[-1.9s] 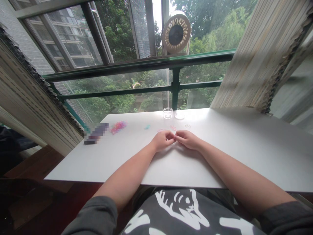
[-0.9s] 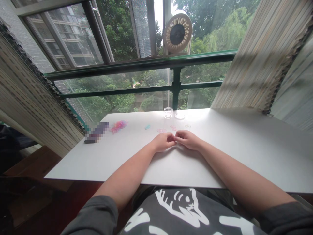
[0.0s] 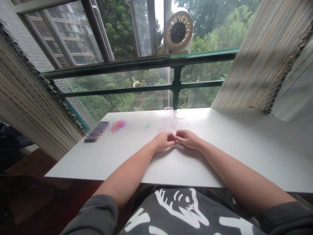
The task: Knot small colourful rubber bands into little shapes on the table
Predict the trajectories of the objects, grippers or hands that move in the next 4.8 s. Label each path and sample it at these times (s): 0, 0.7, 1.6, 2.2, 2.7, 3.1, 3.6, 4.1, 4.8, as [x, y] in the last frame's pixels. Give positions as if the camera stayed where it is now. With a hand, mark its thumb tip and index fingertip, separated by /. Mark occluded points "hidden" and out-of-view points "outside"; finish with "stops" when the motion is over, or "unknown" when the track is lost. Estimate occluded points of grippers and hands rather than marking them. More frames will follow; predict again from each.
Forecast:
left hand: [176, 143]/[175, 141] [176, 143]/[175, 142] [176, 143]/[175, 141] [176, 143]/[175, 142] [176, 144]/[175, 142] [176, 144]/[175, 142] [176, 144]/[175, 142] [174, 140]/[174, 139] [162, 129]/[164, 130]
right hand: [176, 139]/[178, 141] [175, 139]/[178, 141] [175, 139]/[178, 141] [175, 139]/[178, 141] [176, 139]/[178, 141] [176, 139]/[178, 141] [176, 139]/[178, 141] [176, 139]/[178, 140] [181, 132]/[179, 134]

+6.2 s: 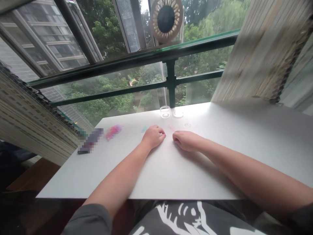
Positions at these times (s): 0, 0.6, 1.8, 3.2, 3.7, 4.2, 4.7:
left hand: [164, 135]/[164, 136] [165, 131]/[165, 133] [167, 136]/[167, 136] [158, 134]/[160, 133] [143, 129]/[144, 128] [141, 129]/[143, 128] [127, 140]/[122, 136]
right hand: [176, 141]/[175, 143] [174, 141]/[172, 142] [173, 139]/[172, 140] [171, 138]/[170, 137] [171, 138]/[171, 138] [172, 137]/[173, 139] [174, 139]/[176, 142]

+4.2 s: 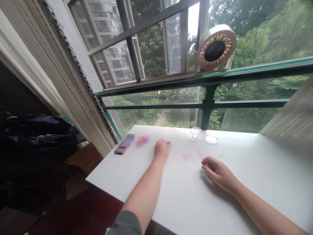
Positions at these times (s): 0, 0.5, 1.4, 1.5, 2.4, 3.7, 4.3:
left hand: [169, 144]/[170, 143] [154, 152]/[150, 146] [155, 147]/[153, 143] [153, 146]/[153, 143] [149, 140]/[150, 141] [204, 172]/[202, 173] [204, 174]/[203, 173]
right hand: [203, 166]/[203, 167] [206, 169]/[207, 173] [205, 172]/[207, 178] [205, 171]/[207, 177] [205, 170]/[207, 175] [204, 171]/[209, 177] [205, 170]/[209, 177]

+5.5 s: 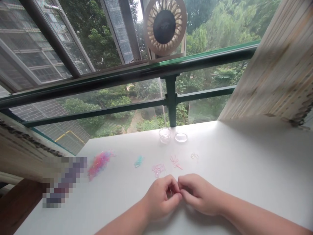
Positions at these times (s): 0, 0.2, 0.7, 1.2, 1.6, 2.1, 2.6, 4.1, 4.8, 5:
small rubber band: [179, 191] [180, 191] [180, 192] [180, 191] [180, 191] [180, 192] [180, 191] [180, 190] [134, 167] [137, 165]
left hand: [179, 197]/[178, 195] [179, 198]/[178, 195] [178, 197]/[178, 195] [178, 198]/[177, 196] [178, 198]/[177, 195] [179, 198]/[178, 195] [178, 197]/[178, 195] [179, 193]/[178, 193] [134, 169]/[134, 170] [137, 167]/[137, 168]

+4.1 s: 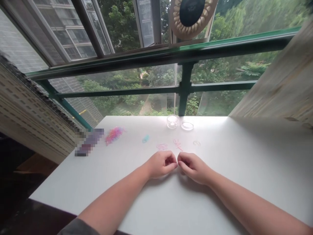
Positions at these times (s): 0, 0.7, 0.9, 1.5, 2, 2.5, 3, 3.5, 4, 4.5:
small rubber band: [177, 163] [141, 142] [144, 141] [143, 139] hidden hidden hidden hidden hidden hidden
left hand: [176, 165]/[175, 166] [141, 143]/[141, 144] [144, 142]/[144, 143] [142, 139]/[142, 139] [140, 137]/[143, 137] [143, 138]/[144, 137] [141, 138]/[143, 136] [149, 144]/[148, 135] [149, 142]/[149, 135] [150, 142]/[148, 133]

